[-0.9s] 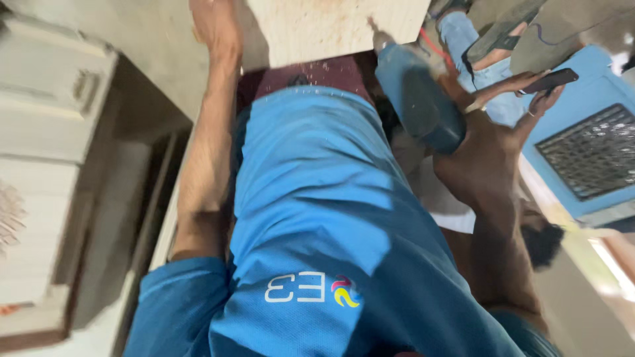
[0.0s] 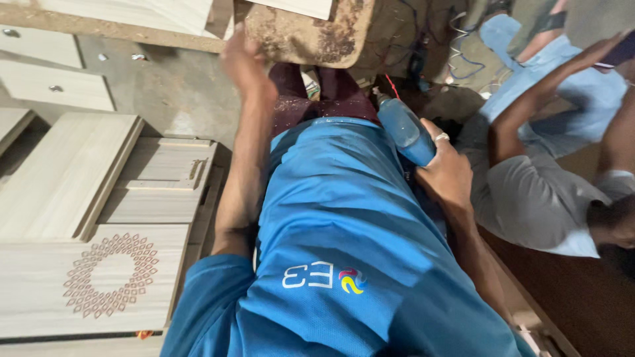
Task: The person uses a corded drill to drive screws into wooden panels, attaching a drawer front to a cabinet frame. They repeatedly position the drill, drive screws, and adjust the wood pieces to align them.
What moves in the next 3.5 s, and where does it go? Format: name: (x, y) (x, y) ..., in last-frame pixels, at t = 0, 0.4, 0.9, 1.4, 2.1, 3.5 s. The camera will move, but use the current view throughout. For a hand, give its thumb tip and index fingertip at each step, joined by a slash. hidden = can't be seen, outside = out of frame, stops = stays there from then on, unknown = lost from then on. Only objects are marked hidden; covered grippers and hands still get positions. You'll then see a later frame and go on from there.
blue corded drill: (405, 129) (398, 126) (389, 130) (394, 124) (395, 120) (417, 93)
light wood panel with two holes: (164, 13) (196, 24) (210, 36) (236, 44) (339, 57) (334, 43)
left hand: (234, 30)/(240, 30) (157, 0)/(148, 13) (181, 32)/(189, 27) (177, 65)/(191, 69) (255, 33)/(251, 42) (257, 23)/(254, 52)
right hand: (421, 163)/(427, 115) (419, 165)/(422, 115) (409, 166)/(408, 116) (414, 158)/(414, 111) (412, 153)/(416, 106) (456, 111)/(434, 68)

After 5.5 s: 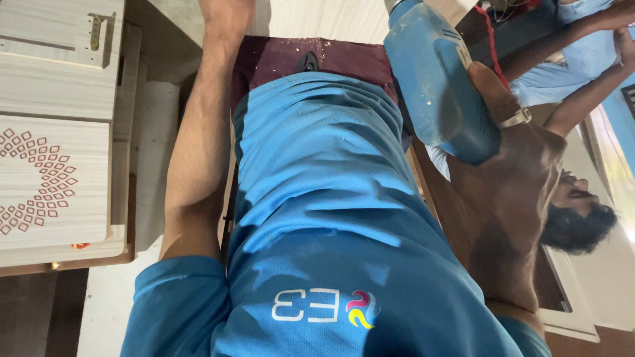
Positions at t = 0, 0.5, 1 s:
blue corded drill: (437, 81) (431, 81) (417, 86)
right hand: (456, 132)/(497, 73) (442, 133)/(484, 75) (426, 133)/(444, 72)

